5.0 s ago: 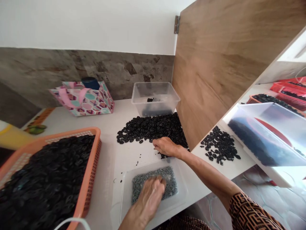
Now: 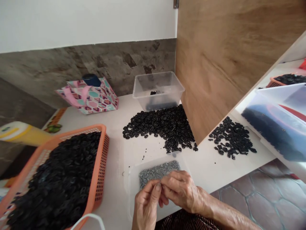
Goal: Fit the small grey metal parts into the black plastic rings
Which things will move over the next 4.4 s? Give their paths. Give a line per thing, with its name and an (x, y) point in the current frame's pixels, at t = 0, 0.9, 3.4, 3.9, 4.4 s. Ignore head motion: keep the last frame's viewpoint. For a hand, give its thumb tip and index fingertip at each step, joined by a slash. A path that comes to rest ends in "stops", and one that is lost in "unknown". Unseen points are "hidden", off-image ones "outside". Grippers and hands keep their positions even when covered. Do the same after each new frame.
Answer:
left hand: (161, 183)/(167, 189) (159, 186)/(158, 183) unknown
right hand: (163, 188)/(165, 199) (167, 190)/(158, 187) (163, 190)/(167, 194) (166, 192)/(168, 197) (167, 187)/(168, 190)

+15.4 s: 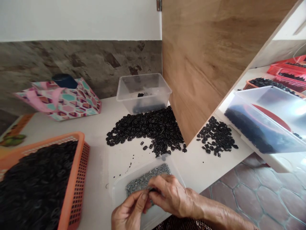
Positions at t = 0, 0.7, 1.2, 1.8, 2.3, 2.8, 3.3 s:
black plastic ring: (152, 190) (150, 191) (149, 192) (148, 195) (149, 196) (153, 188) (163, 180)
small grey metal pin: hidden hidden hidden (146, 195) (146, 196) (150, 189) (161, 182)
left hand: (148, 192)/(149, 195) (148, 195)/(148, 194) (144, 197)/(145, 196) (143, 196)/(144, 199) unknown
right hand: (150, 193)/(149, 194) (149, 194)/(144, 206) (148, 194)/(151, 201) (148, 197)/(153, 204) (149, 198)/(151, 208) (149, 189)/(156, 194) (162, 179)/(166, 185)

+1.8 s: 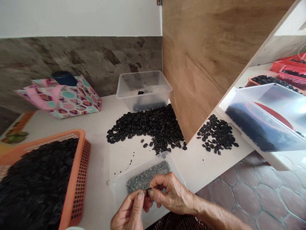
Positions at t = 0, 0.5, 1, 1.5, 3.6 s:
black plastic ring: (148, 192) (149, 193) (153, 185) (163, 177) (153, 193)
black plastic ring: (145, 145) (145, 145) (145, 145) hidden (143, 197)
small grey metal pin: (146, 192) (146, 192) (150, 186) (161, 179) (151, 194)
right hand: (148, 194)/(152, 200) (149, 195)/(151, 204) (149, 186)/(156, 191) (162, 176)/(165, 182) (153, 194)/(157, 198)

